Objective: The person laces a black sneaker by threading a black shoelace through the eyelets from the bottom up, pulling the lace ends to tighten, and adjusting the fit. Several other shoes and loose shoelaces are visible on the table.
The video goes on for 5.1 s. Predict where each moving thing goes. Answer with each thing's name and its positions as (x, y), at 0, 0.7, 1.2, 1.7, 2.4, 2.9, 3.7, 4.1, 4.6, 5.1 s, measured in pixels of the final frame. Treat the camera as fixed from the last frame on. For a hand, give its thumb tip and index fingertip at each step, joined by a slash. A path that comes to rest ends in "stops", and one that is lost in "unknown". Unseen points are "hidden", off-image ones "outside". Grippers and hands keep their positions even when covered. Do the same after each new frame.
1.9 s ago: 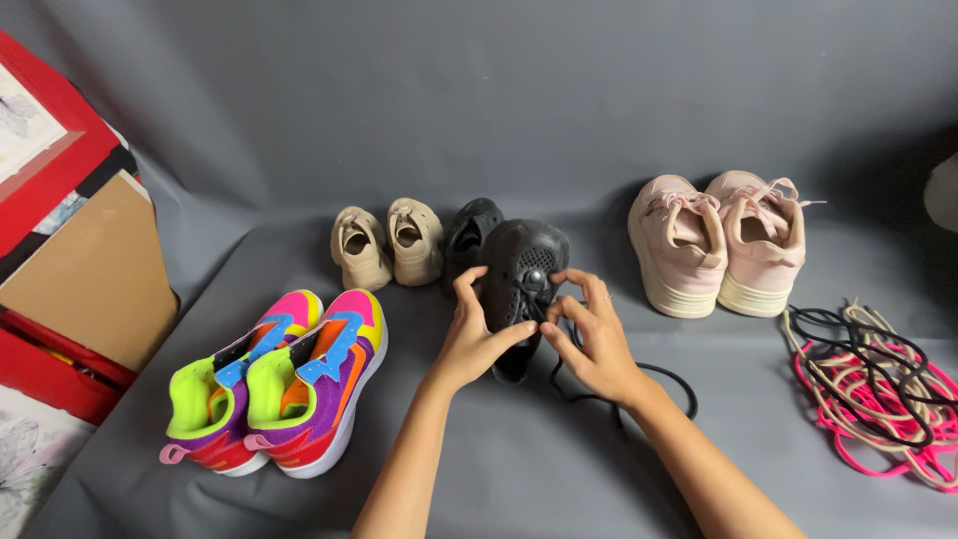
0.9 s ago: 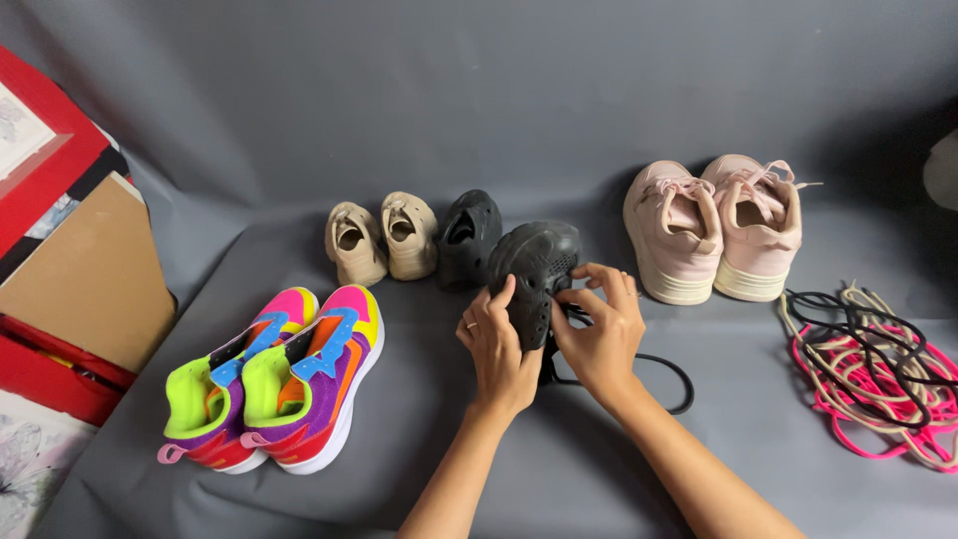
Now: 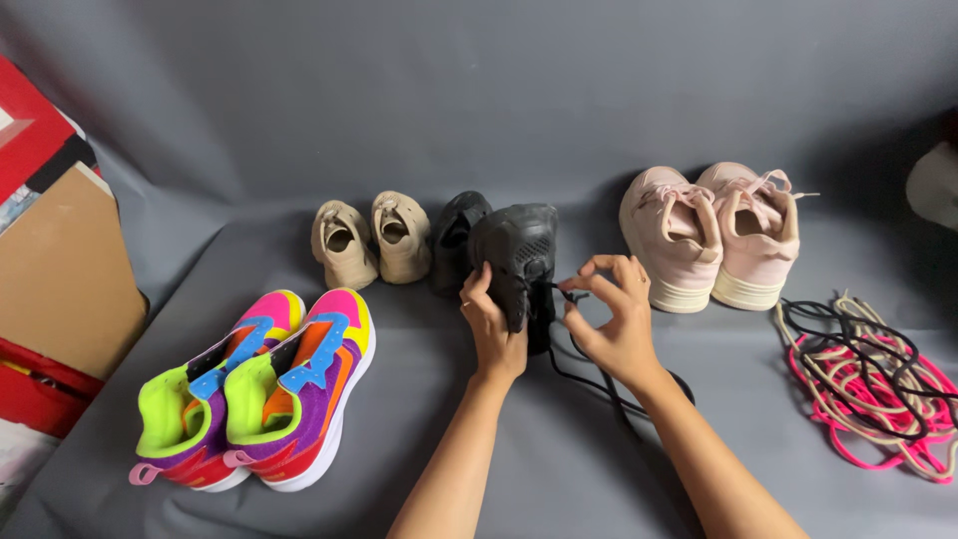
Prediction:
black sneaker: (518, 269) (525, 274) (515, 272) (527, 282) (523, 273) (498, 264) (543, 276) (519, 267) (542, 278) (542, 272)
black shoelace: (581, 364) (578, 366) (576, 377) (587, 392) (574, 386) (557, 357) (562, 394) (548, 380) (546, 389) (553, 386)
left hand: (523, 294)/(484, 263) (529, 304)/(494, 267) (530, 302)/(479, 269) (543, 314)/(495, 273) (527, 299)/(491, 270) (507, 278)/(466, 262) (553, 311)/(512, 265) (516, 296)/(488, 263) (539, 311)/(515, 261) (524, 296)/(510, 256)
right hand: (572, 310)/(572, 293) (557, 330)/(559, 320) (532, 328)/(537, 319) (551, 311)/(546, 292) (549, 304)/(542, 287) (499, 414)/(506, 412) (580, 292)/(579, 288) (604, 271)/(605, 262) (567, 298)/(575, 293) (573, 296)/(581, 299)

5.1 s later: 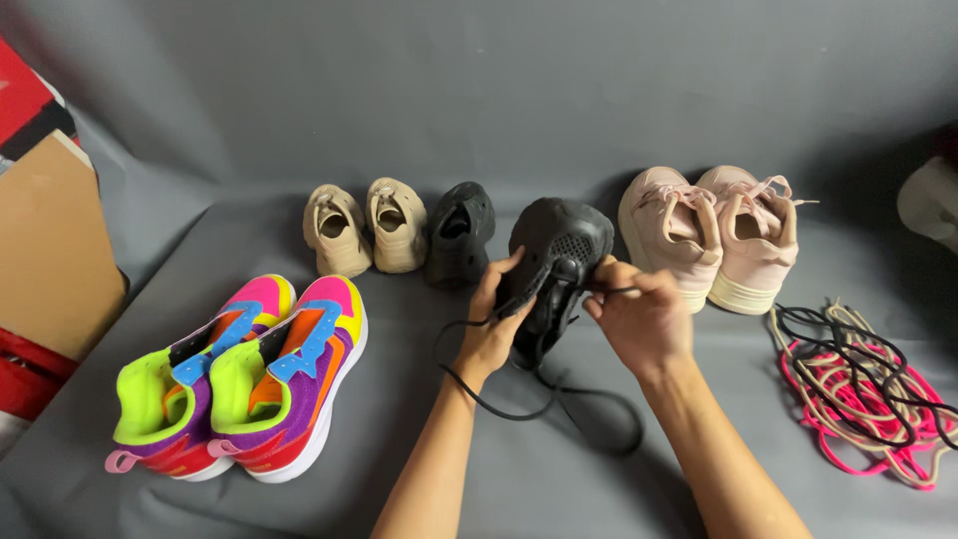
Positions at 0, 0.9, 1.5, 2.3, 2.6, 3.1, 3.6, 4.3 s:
black sneaker: (554, 269) (547, 271) (532, 268) (505, 256) (524, 262) (492, 247) (545, 261) (543, 257)
black shoelace: (557, 386) (547, 372) (542, 303) (551, 312) (523, 308) (542, 308) (530, 352) (577, 332)
left hand: (534, 293)/(523, 251) (534, 304)/(517, 258) (525, 295)/(503, 252) (501, 276)/(480, 243) (528, 296)/(496, 250) (491, 269)/(464, 240) (536, 295)/(518, 245) (531, 289)/(513, 243)
right hand: (584, 297)/(591, 300) (602, 296)/(601, 268) (719, 258)/(736, 238) (597, 320)/(599, 313) (549, 318)/(545, 290) (554, 346)/(569, 363) (583, 288)/(588, 272) (594, 285)/(599, 249)

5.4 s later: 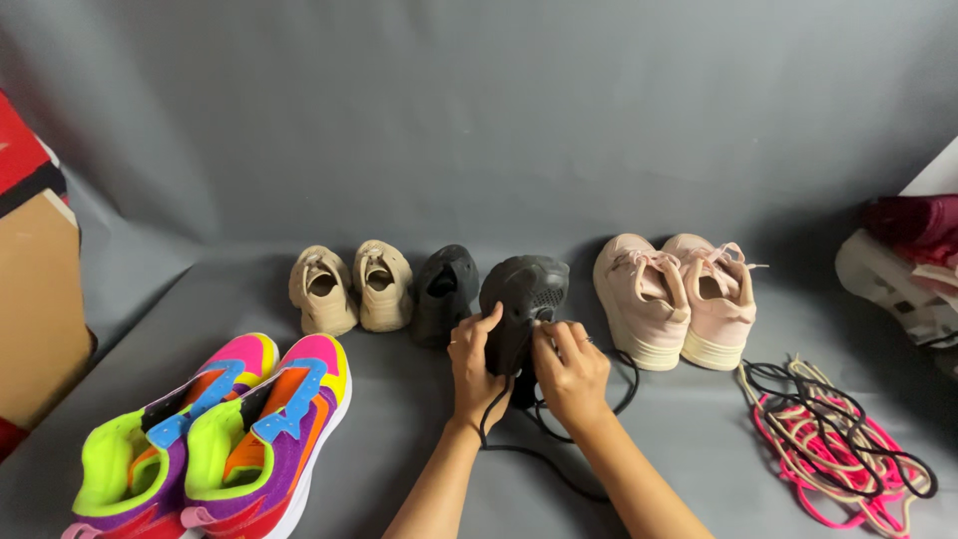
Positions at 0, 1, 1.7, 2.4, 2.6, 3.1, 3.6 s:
black sneaker: (521, 317) (518, 329) (501, 328) (510, 314) (514, 313) (486, 311) (512, 315)
black shoelace: (539, 416) (549, 404) (519, 388) (522, 416) (532, 419) (519, 360) (537, 421)
left hand: (508, 359)/(501, 307) (505, 343)/(481, 291) (486, 335)/(464, 288) (497, 332)/(475, 281) (505, 334)/(477, 284) (483, 329)/(447, 285) (499, 341)/(474, 291)
right hand: (538, 341)/(537, 323) (557, 363)/(593, 396) (530, 492)/(549, 483) (509, 334)/(526, 318) (520, 325)/(527, 328) (508, 424)/(509, 411) (512, 348)/(533, 327)

